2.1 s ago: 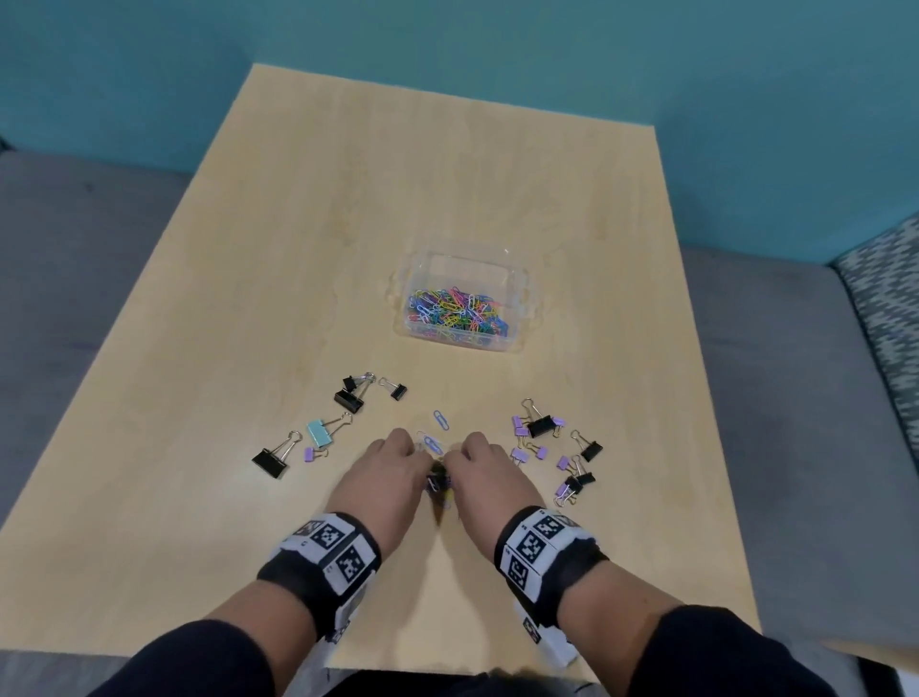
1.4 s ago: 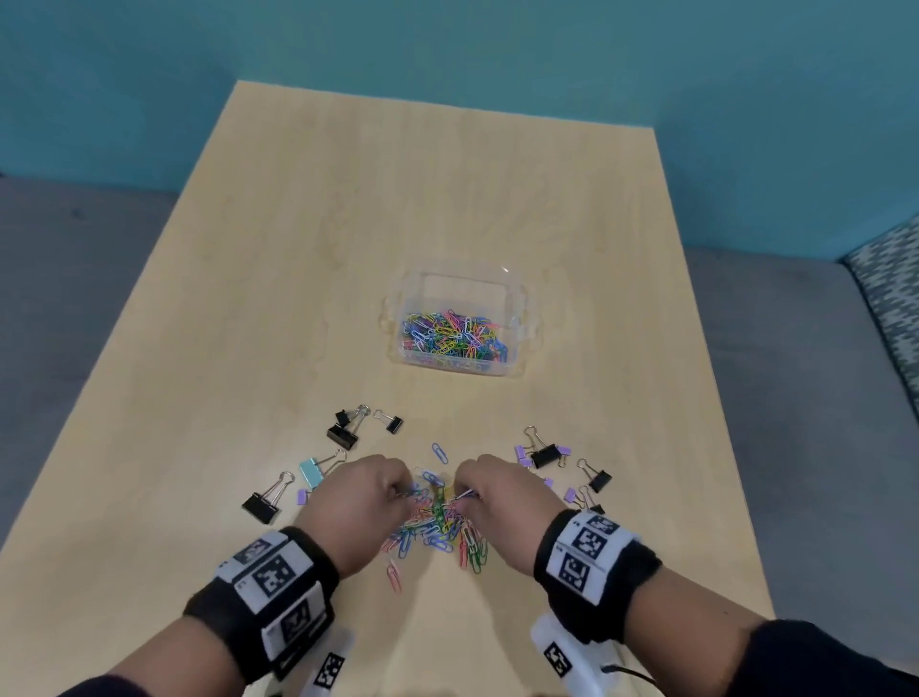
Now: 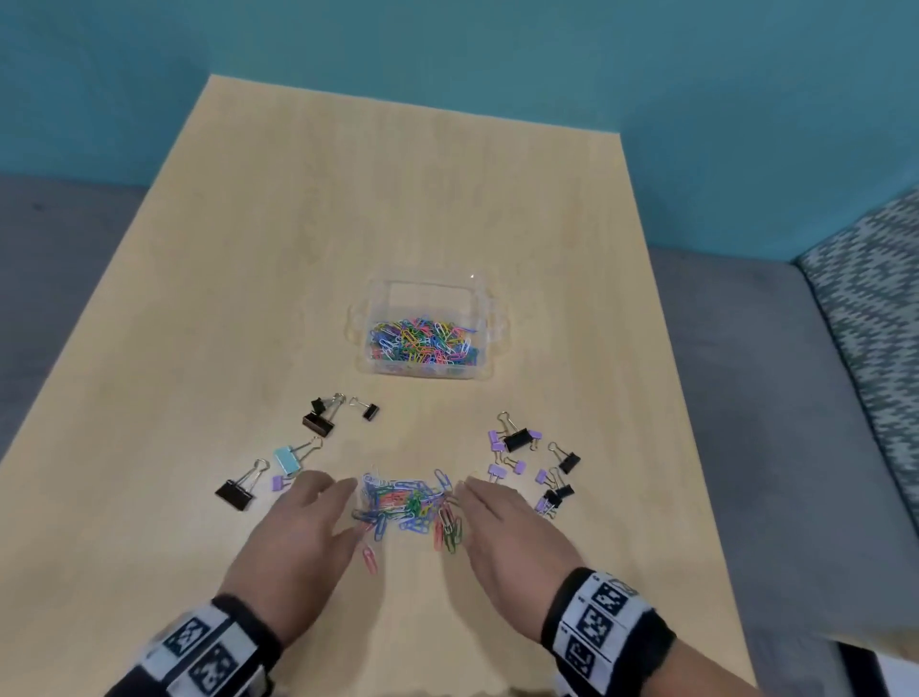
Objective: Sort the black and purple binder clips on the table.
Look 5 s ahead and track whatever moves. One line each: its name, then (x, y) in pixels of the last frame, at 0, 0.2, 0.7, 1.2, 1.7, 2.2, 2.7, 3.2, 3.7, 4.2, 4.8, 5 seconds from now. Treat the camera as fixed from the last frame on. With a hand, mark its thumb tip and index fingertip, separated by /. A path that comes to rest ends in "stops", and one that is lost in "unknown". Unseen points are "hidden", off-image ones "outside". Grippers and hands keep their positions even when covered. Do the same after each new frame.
left hand: (361, 537)/(359, 490) (362, 615)/(363, 519) (394, 531)/(398, 472) (368, 529)/(380, 523) (387, 454)/(390, 459) (389, 336)/(389, 322) (356, 527)/(384, 503) (393, 519)/(400, 483) (367, 520)/(373, 517) (379, 468)/(381, 474) (374, 393)/(379, 372) (378, 561)/(380, 490)
right hand: (468, 539)/(458, 492) (476, 556)/(466, 500) (420, 533)/(425, 465) (444, 515)/(424, 502) (431, 454)/(437, 454) (463, 343)/(456, 337) (455, 518)/(423, 481) (419, 522)/(412, 484) (454, 512)/(431, 499) (442, 461)/(442, 465) (467, 405)/(461, 391) (441, 560)/(434, 491)

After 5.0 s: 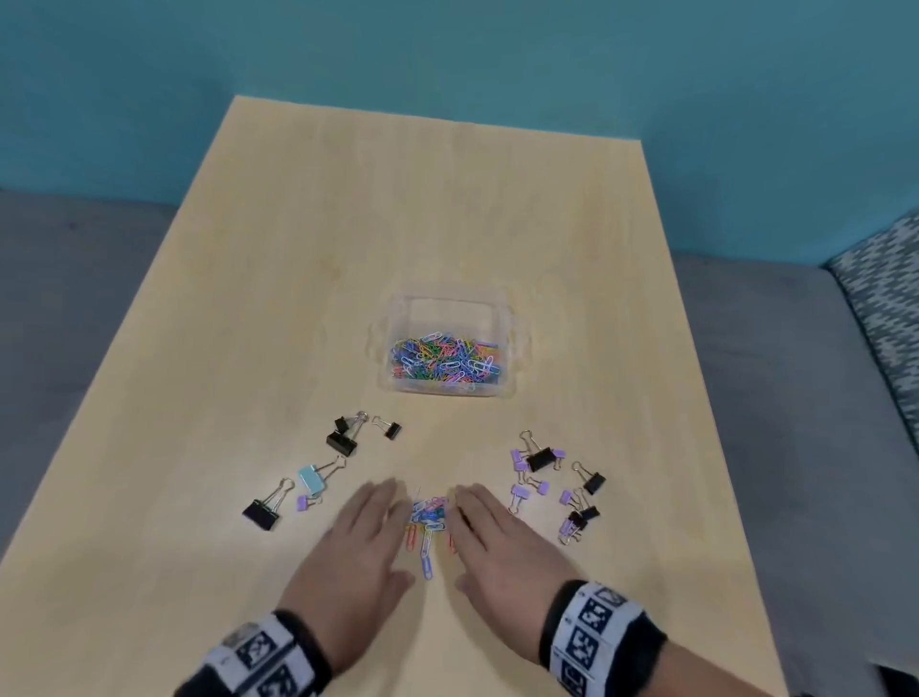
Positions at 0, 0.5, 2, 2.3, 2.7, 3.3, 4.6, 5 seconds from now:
bunch of colored paper clips: (428, 519) (432, 541) (439, 540) (439, 540) (447, 532) (435, 536) stops
left hand: (402, 583)/(403, 510) (416, 590)/(397, 510) (403, 409)/(406, 412) (407, 365)/(410, 343) (415, 566)/(433, 521) (422, 547)/(423, 518) (407, 448)/(404, 455) (417, 350)/(415, 335)
right hand: (465, 582)/(457, 511) (472, 588)/(470, 514) (493, 408)/(484, 400) (496, 357)/(483, 344) (496, 577)/(468, 518) (454, 544)/(449, 513) (473, 431)/(471, 425) (489, 338)/(487, 322)

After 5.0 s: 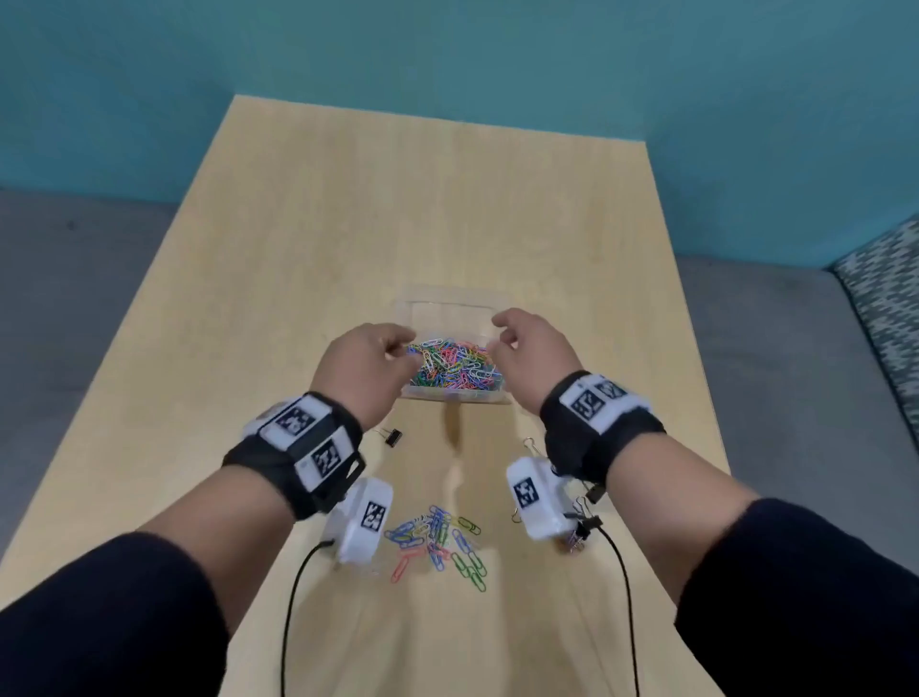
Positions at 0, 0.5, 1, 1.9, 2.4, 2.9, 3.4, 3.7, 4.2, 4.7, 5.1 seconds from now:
bunch of colored paper clips: (437, 542) (434, 551) (435, 552) (430, 511) (432, 505) (430, 510) (428, 512) (442, 540) (442, 540) (442, 540) (439, 528)
left hand: (419, 357)/(417, 342) (427, 566)/(424, 552) (417, 553)/(421, 519) (417, 519)/(409, 528) (401, 531)/(407, 535) (396, 535)/(411, 528) (398, 532)/(406, 532) (412, 452)/(406, 454) (394, 492)/(421, 477) (391, 576)/(388, 541) (431, 558)/(433, 528)
right hand: (492, 344)/(490, 328) (478, 569)/(450, 544) (454, 561)/(449, 527) (479, 545)/(459, 524) (468, 518)/(449, 511) (479, 552)/(450, 525) (470, 532)/(447, 525) (485, 441)/(480, 431) (495, 479)/(466, 459) (507, 568)/(477, 525) (454, 560)/(446, 529)

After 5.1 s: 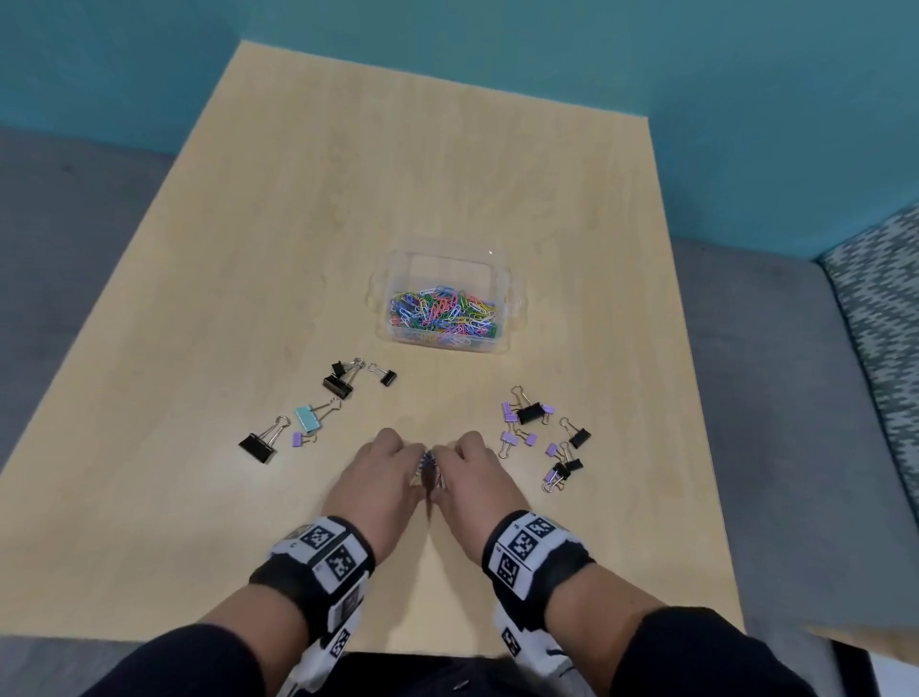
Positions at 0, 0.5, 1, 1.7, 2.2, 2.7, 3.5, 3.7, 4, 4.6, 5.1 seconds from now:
left hand: (420, 487)/(422, 462) (411, 468)/(419, 468) (408, 419)/(395, 427) (400, 477)/(413, 419) (400, 492)/(402, 472) (402, 457)/(396, 461) (398, 418)/(396, 416) (417, 318)/(416, 310) (390, 367)/(413, 356) (365, 477)/(367, 458) (395, 467)/(387, 461)
right hand: (441, 491)/(435, 463) (463, 479)/(441, 466) (462, 410)/(472, 421) (464, 465)/(461, 438) (477, 498)/(454, 482) (474, 478)/(457, 469) (473, 411)/(479, 415) (479, 309)/(482, 312) (488, 367)/(475, 365) (493, 503)/(479, 475) (441, 489)/(457, 476)

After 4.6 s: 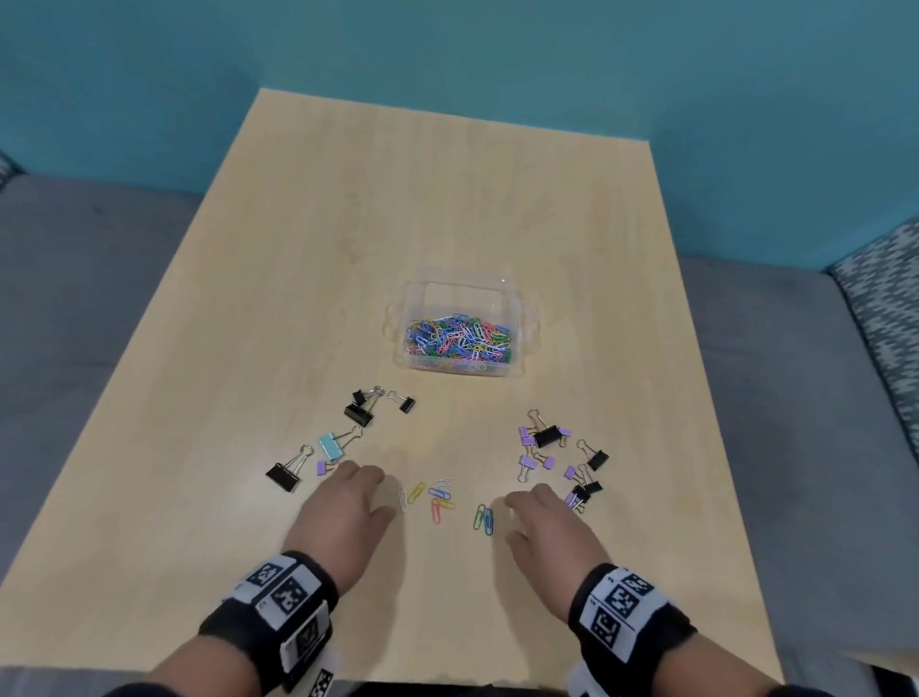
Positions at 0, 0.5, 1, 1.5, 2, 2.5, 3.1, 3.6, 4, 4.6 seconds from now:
left hand: (388, 504)/(389, 485) (417, 494)/(409, 488) (419, 479)/(413, 476) (405, 486)/(419, 477) (401, 495)/(416, 489) (421, 358)/(427, 353) (442, 506)/(415, 505) (409, 500)/(415, 507) (402, 515)/(409, 520) (414, 493)/(421, 495)
right hand: (514, 528)/(499, 500) (463, 515)/(478, 502) (479, 506)/(480, 500) (502, 515)/(475, 498) (505, 511)/(476, 502) (515, 353)/(501, 343) (467, 497)/(449, 476) (461, 492)/(450, 493) (476, 496)/(454, 495) (482, 506)/(475, 507)

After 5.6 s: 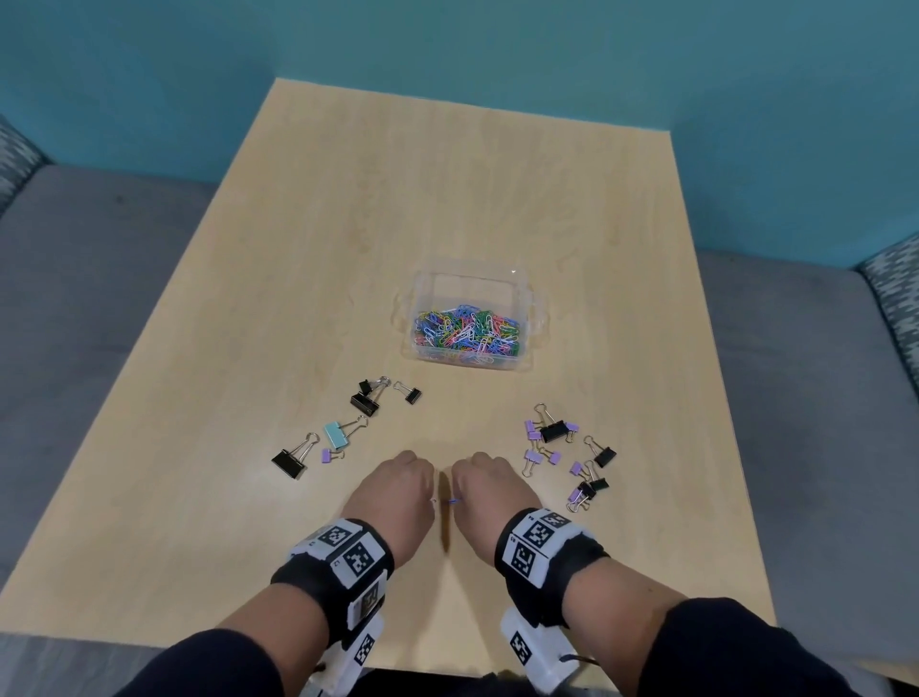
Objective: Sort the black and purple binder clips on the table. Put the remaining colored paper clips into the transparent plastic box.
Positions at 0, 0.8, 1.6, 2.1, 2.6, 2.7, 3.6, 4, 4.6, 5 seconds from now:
bunch of colored paper clips: (445, 502) hidden hidden hidden (468, 332) stops
large black binder clip: (289, 463) (289, 463) (289, 463) (289, 463) (289, 463) (289, 463) (284, 464) (284, 437) hidden hidden
left hand: (416, 491)/(422, 498) (411, 500)/(426, 498) (401, 506)/(408, 503) (431, 342)/(437, 338) (263, 405)/(263, 386) (265, 451)/(255, 427) (287, 466)/(285, 471) (309, 452)/(314, 460) (320, 467)/(329, 463) (316, 482)/(331, 477)
right hand: (473, 491)/(460, 494) (479, 503)/(458, 492) (499, 536)/(471, 512) (511, 340)/(507, 331) (624, 406)/(618, 398) (619, 454)/(614, 455) (568, 496)/(573, 496) (585, 519)/(568, 502) (572, 494)/(588, 492) (589, 506)/(574, 485)

